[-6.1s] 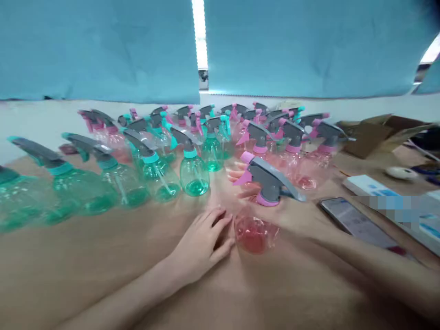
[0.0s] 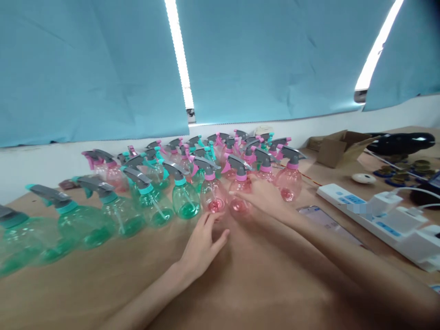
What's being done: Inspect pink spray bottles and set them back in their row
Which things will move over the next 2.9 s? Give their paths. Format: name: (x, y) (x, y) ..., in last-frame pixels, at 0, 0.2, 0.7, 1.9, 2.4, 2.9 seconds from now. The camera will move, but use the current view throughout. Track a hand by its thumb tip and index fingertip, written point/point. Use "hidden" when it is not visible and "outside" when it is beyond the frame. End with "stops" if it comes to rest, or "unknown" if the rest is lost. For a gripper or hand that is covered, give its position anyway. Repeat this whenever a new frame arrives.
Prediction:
pink spray bottle: (240, 187) (243, 203) (236, 232) hidden (220, 229) (217, 230)
left hand: (225, 230)/(225, 218) (239, 236)/(228, 208) (250, 264)/(230, 214) (211, 269)/(209, 234) (210, 268)/(209, 233) (211, 265)/(209, 234)
right hand: (234, 191)/(245, 179) (236, 208)/(250, 195) unknown

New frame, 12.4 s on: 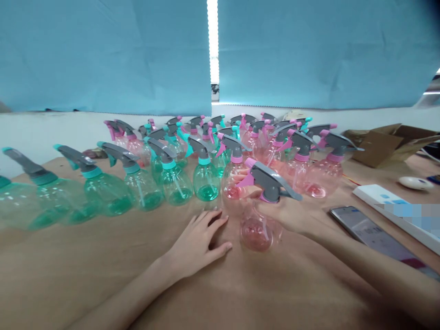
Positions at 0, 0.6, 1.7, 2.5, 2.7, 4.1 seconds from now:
pink spray bottle: (263, 211) (262, 211) (262, 211) (263, 211) (263, 211) (266, 170)
left hand: (230, 246)/(229, 219) (230, 246)/(231, 220) (230, 246)/(230, 219) (230, 245)/(229, 218) (230, 245)/(229, 219) (262, 255)/(261, 226)
right hand: (259, 201)/(262, 203) (256, 199)/(260, 203) (255, 199)/(259, 203) (258, 198)/(254, 197) (245, 198)/(251, 199) (258, 169)/(269, 164)

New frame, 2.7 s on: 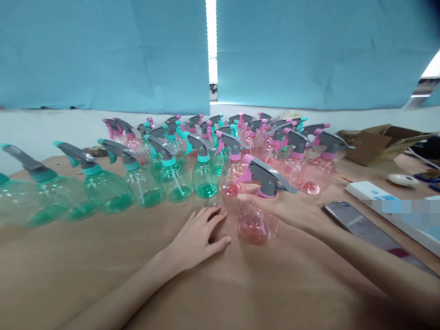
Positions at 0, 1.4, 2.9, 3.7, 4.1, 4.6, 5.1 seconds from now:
pink spray bottle: (260, 205) (263, 168) (264, 160) stops
pink spray bottle: (294, 163) (294, 163) (295, 160) (259, 204) (224, 220) (234, 215) (242, 211)
left hand: (229, 239)/(228, 215) (259, 248)/(258, 221) (271, 237)/(271, 216) (266, 233)/(247, 188) (243, 256)/(232, 210) (234, 264)/(227, 216) (231, 258)/(227, 217)
right hand: (243, 193)/(249, 194) (255, 166)/(266, 161) (282, 163)/(292, 163) (248, 214)/(261, 210) (215, 216)/(209, 186) (239, 203)/(232, 198) (248, 198)/(256, 200)

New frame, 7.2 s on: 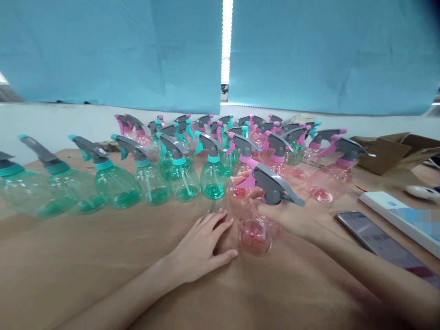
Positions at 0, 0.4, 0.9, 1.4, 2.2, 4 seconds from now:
right hand: (259, 204)/(254, 203) (261, 202)/(275, 209) (259, 199)/(256, 199) (250, 197)/(256, 201) (251, 200)/(254, 203) (257, 201)/(239, 193)

